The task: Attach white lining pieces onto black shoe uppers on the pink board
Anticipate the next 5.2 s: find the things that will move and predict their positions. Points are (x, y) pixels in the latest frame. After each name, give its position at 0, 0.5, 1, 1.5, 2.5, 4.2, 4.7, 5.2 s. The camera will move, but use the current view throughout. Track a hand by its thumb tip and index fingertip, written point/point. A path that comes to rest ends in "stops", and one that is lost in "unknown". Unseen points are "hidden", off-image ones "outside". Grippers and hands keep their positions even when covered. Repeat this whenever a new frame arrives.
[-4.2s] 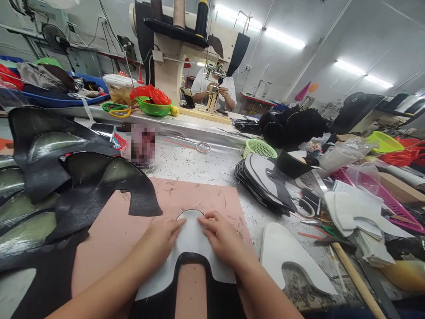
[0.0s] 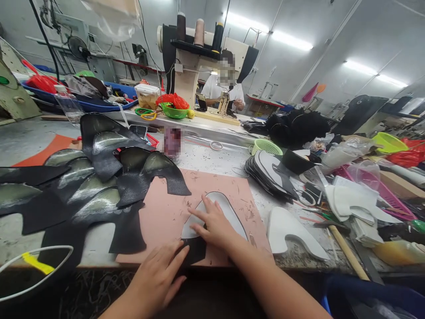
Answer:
black shoe upper: (198, 248) (227, 245) (231, 251) (202, 246) (249, 268) (275, 171) (283, 179) (283, 179)
white lining piece: (219, 210) (212, 210) (212, 211) (213, 210) (236, 224) (267, 154) (270, 162) (270, 162)
left hand: (176, 268)/(188, 249) (176, 268)/(187, 252) (173, 270)/(183, 257) (191, 272)/(182, 265) (236, 239)/(237, 216) (222, 211)/(227, 199) (163, 191)/(165, 183) (155, 160)/(152, 158)
right hand: (190, 230)/(188, 215) (185, 235)/(183, 240) (186, 239)/(184, 243) (227, 189)/(223, 192) (288, 310)/(282, 314) (275, 147)/(274, 141) (283, 212)/(284, 211) (290, 221)/(285, 219)

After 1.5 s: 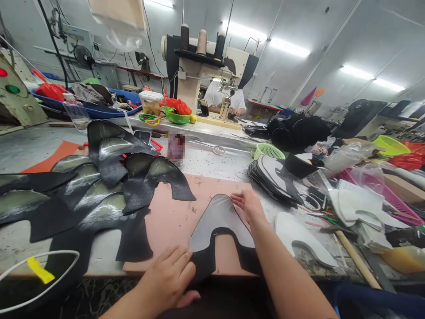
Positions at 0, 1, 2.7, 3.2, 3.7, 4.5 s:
black shoe upper: (211, 253) (260, 275) (280, 175) (289, 183) stops
white lining piece: (220, 215) (246, 229) (274, 158) (276, 165) stops
black shoe upper: (158, 173) (158, 173) (158, 173) (158, 173) (162, 176) (230, 211)
left hand: (200, 279)/(190, 272) (243, 244)/(244, 221) (228, 215)/(232, 203) (170, 196)/(171, 188) (161, 165)/(158, 163) (283, 231)/(286, 205)
right hand: (233, 194)/(229, 196) outside (279, 151)/(277, 145) (289, 216)/(290, 216) (297, 225)/(291, 224) (315, 229)/(302, 228)

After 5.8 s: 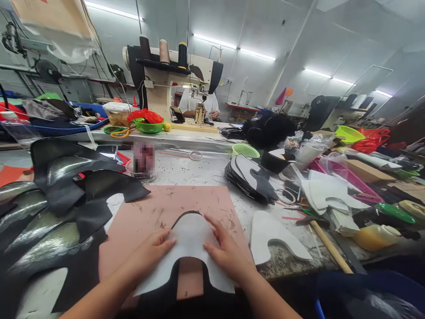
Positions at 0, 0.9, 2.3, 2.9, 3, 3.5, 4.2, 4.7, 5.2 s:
white lining piece: (191, 239) (190, 233) (203, 235) (184, 243) (180, 240) (191, 239) (188, 240) stops
left hand: (180, 238)/(179, 243) (174, 234)/(181, 227) (197, 230)/(206, 225) (181, 260)/(185, 232) (174, 285)/(181, 248) outside/(157, 309) outside outside/(150, 303) outside/(149, 311)
right hand: (207, 244)/(202, 219) (204, 232)/(193, 226) (230, 281)/(214, 266) (185, 226)/(179, 216) (180, 233)/(179, 215) (160, 277)/(158, 271) (153, 295)/(151, 299) (158, 282)/(153, 280) (154, 283)/(157, 286)

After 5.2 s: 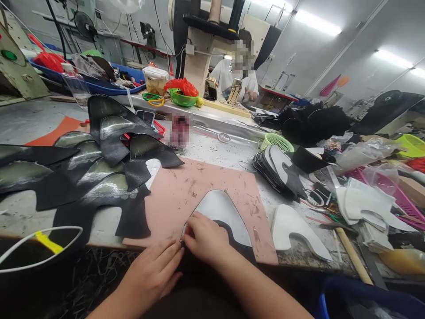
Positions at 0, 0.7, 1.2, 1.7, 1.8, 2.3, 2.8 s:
black shoe upper: (236, 245) (231, 245) (231, 246) (205, 239) (205, 237) (238, 238) (242, 245)
white lining piece: (218, 208) (217, 209) (216, 209) (211, 209) (210, 208) (224, 207) (228, 210)
left hand: (179, 262)/(185, 252) (174, 263)/(183, 252) (172, 266)/(182, 255) (190, 250)/(184, 252) (198, 226)/(198, 232) (212, 214)/(217, 203) (236, 225)/(237, 200)
right hand: (187, 234)/(189, 236) (185, 237)/(186, 241) (186, 240)/(183, 246) (220, 193)/(217, 197) (205, 206)/(209, 200) (259, 232)/(248, 230) (277, 287)/(277, 292)

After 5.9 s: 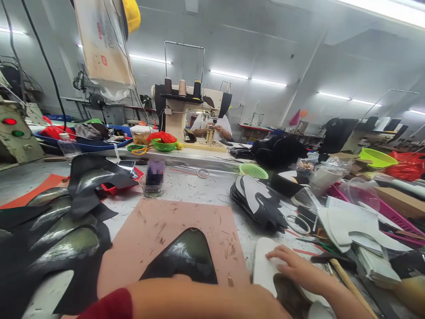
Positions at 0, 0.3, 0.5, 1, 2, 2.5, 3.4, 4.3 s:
black shoe upper: (186, 255) (186, 255) (184, 249) (187, 236) (209, 282) (207, 280) (208, 279) (206, 291)
white lining piece: (267, 261) (235, 276) (193, 295) (183, 278) (189, 247) (195, 249) (201, 246) (182, 251)
right hand: (280, 262)/(267, 258) (228, 267)/(224, 250) (196, 279)/(191, 257) (197, 271)/(190, 264) (198, 242)/(190, 235) (202, 245)/(195, 240) (225, 281)/(207, 265) (184, 274)/(184, 241)

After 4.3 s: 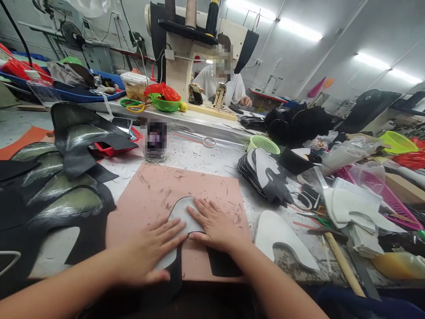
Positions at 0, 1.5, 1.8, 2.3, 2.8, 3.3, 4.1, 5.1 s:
black shoe upper: (212, 255) (204, 249) (201, 251) (203, 248) (204, 246) (204, 251) (203, 246) (222, 270)
white lining piece: (186, 217) (189, 212) (187, 211) (189, 211) (189, 209) (189, 211) (188, 211) (220, 232)
left hand: (165, 282)/(187, 237) (144, 292)/(154, 268) (140, 293)/(152, 270) (136, 290)/(151, 267) (134, 288)/(148, 268) (136, 289)/(151, 268) (166, 261)/(160, 257) (220, 248)/(218, 212)
right hand: (189, 238)/(187, 208) (157, 247)/(152, 250) (160, 242)/(157, 246) (153, 255)/(152, 255) (153, 248)/(152, 249) (160, 250)/(157, 253) (202, 189)/(202, 189) (242, 264)/(240, 264)

